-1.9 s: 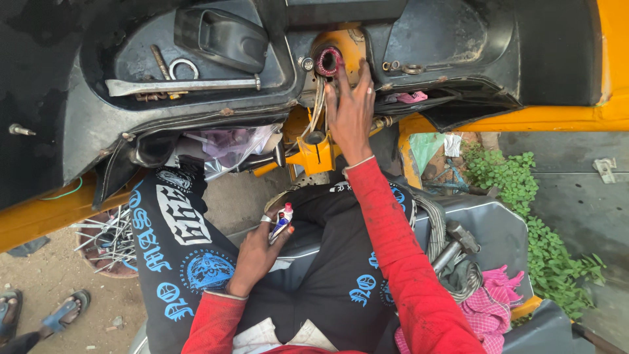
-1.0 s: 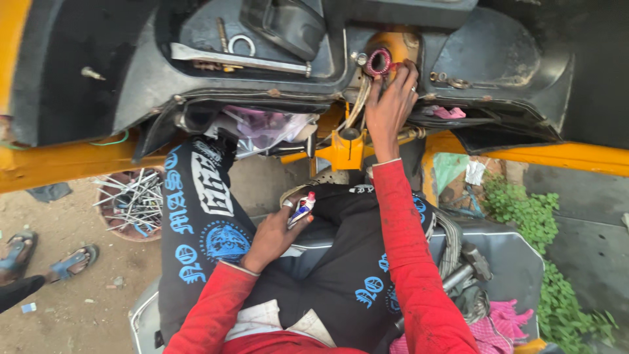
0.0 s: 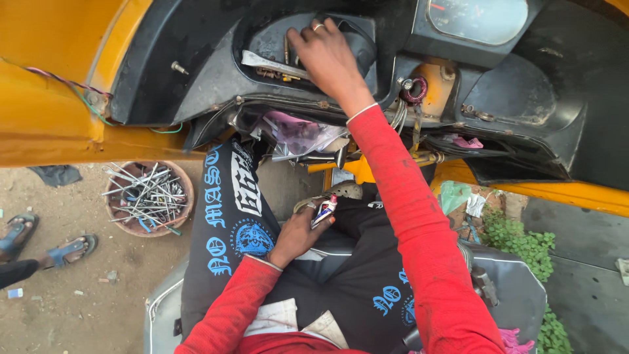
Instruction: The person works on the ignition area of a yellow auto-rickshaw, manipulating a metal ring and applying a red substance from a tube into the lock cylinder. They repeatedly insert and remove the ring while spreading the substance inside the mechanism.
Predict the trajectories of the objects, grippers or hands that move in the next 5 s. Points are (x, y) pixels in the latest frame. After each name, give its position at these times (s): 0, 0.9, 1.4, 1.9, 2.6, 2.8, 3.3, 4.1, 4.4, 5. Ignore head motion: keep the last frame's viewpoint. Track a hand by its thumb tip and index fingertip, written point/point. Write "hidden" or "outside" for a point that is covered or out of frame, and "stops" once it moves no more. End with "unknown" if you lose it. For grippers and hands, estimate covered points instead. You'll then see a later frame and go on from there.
small white and blue tube of red grease: (323, 211) (326, 213) (324, 217) (325, 218) (325, 218) (321, 212) (306, 202) (304, 185) (303, 187) (298, 151)
shiny metal ring: hidden hidden (400, 75) (415, 92) (413, 93) (415, 94) stops
left hand: (331, 220)/(322, 202) (333, 222)/(325, 203) (333, 226)/(323, 205) (334, 226)/(325, 207) (333, 226)/(324, 206) (331, 222)/(320, 201) (328, 212)/(318, 190) (320, 180)/(302, 193) (315, 188)/(303, 190) (296, 165)/(286, 140)
right hand: (310, 53)/(293, 35) (306, 55)/(290, 39) (391, 68)/(391, 58) (425, 89)/(423, 81) (405, 106)/(415, 86) (423, 96)/(423, 81) (402, 144)/(405, 134) (327, 193)/(321, 172) (324, 196)/(315, 176) (356, 185)/(352, 166)

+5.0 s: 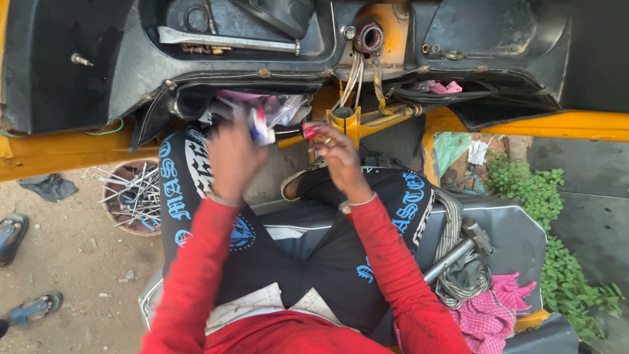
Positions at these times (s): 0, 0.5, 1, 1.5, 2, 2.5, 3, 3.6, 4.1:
small white and blue tube of red grease: (259, 126) (220, 65) (247, 109) stops
shiny metal ring: (371, 37) (371, 37) (371, 37) (371, 37) (366, 37) (325, 86) (281, 139) stops
left hand: (258, 141)/(241, 116) (300, 57)/(309, 34) (327, 77)/(335, 66) (353, 77)/(359, 64) (363, 59)/(358, 54) (296, 149)/(293, 142) (281, 151)/(279, 143) stops
right hand: (323, 152)/(315, 133) (369, 139)/(367, 119) (384, 137)/(380, 117) (387, 136)/(385, 116) (395, 135)/(393, 115) (354, 74)/(376, 43) (362, 62)/(375, 40) (354, 66)/(365, 39) (360, 69)/(366, 53)

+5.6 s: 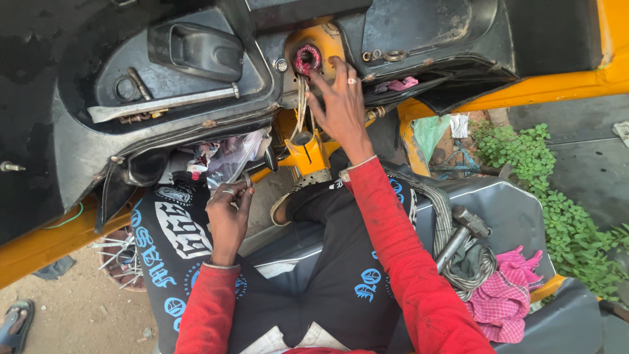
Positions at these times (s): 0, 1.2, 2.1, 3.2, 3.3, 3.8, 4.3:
shiny metal ring: (247, 180) (248, 180) (250, 181) (301, 57) (304, 60) (305, 56) (307, 55)
left hand: (252, 191)/(247, 182) (252, 191)/(247, 184) (255, 191)/(250, 185) (298, 75)/(296, 66) (297, 76)/(297, 65) (300, 66)/(302, 61) (274, 181)/(269, 154)
right hand: (310, 94)/(313, 71) (299, 77)/(315, 47) (308, 80)/(321, 65) (323, 119)/(329, 98) (326, 117)/(332, 98) (332, 113)/(338, 96) (339, 67)/(314, 68)

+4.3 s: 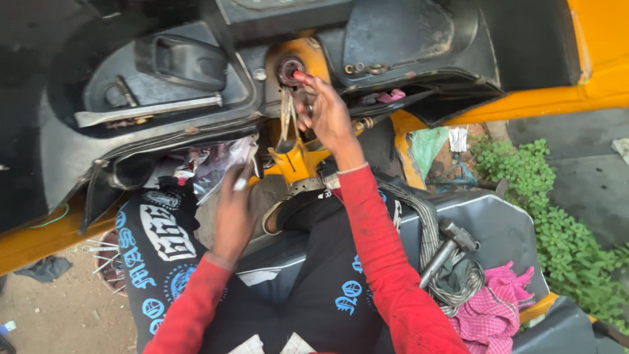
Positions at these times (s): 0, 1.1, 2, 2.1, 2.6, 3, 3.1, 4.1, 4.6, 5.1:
left hand: (257, 189)/(252, 162) (242, 201)/(229, 188) (247, 199)/(237, 188) (248, 200)/(238, 189) (250, 201)/(241, 193) (250, 200)/(243, 191) (250, 200)/(243, 191) (254, 207)/(247, 196) stops
right hand: (322, 80)/(298, 80) (320, 80)/(313, 68) (296, 38)/(298, 44) (288, 51)/(291, 58) (295, 94)/(307, 64) (302, 82)/(293, 58) (303, 79)/(291, 58) (281, 78)/(288, 87) (291, 76)/(290, 75) (292, 105)/(289, 75)

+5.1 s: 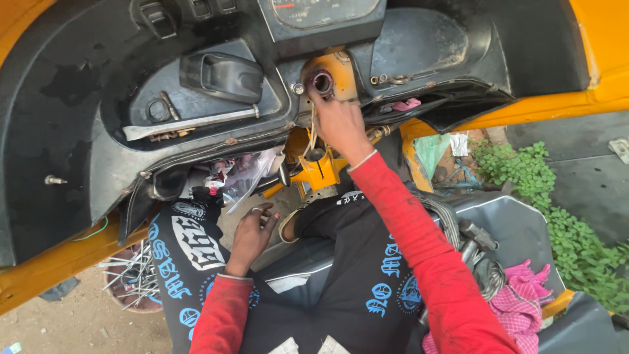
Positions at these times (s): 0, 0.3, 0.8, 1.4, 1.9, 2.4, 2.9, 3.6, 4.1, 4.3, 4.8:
grey and white striped cloth: (482, 270) (482, 270) (482, 270) (482, 270) (482, 270) (482, 270) (482, 270) (482, 270) (482, 270) (482, 270) (520, 310)
left hand: (278, 216)/(271, 205) (278, 217)/(272, 205) (280, 209)/(272, 201) (281, 208)/(273, 200) (280, 208)/(272, 200) (281, 207)/(273, 199) (281, 208)/(274, 199) (283, 207)/(273, 200) (283, 229)/(277, 216) (279, 237)/(275, 223) (278, 234)/(275, 221)
right hand: (317, 116)/(315, 87) (338, 100)/(338, 78) (325, 86)/(336, 80) (322, 93)/(331, 82) (324, 109)/(327, 87) (313, 100)/(325, 85) (322, 98)/(318, 75) (348, 107)/(320, 85) (449, 255)/(465, 220) (505, 327)/(538, 310) (468, 299)/(482, 275)

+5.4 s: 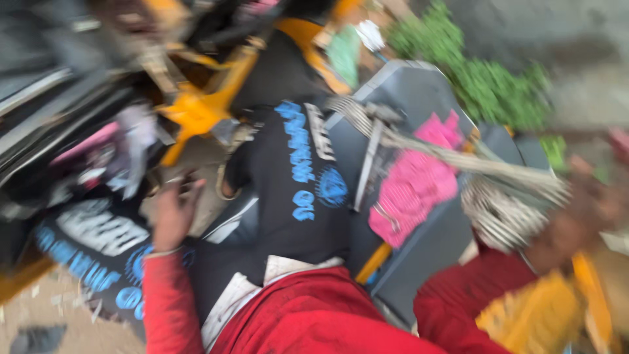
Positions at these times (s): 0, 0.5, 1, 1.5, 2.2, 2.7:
grey and white striped cloth: (506, 202) (294, 223) (261, 184) (234, 185) (235, 176) (238, 181)
left hand: (203, 183)/(195, 167) (217, 181)/(208, 171) (279, 201)/(262, 167) (241, 175)/(247, 162) (229, 164)/(235, 158) (236, 173)/(241, 157)
right hand: (559, 159)/(593, 138) (553, 169)/(591, 143) (258, 173)/(240, 155) (258, 174)/(246, 149) (284, 218)/(248, 200) (280, 213)/(247, 196)

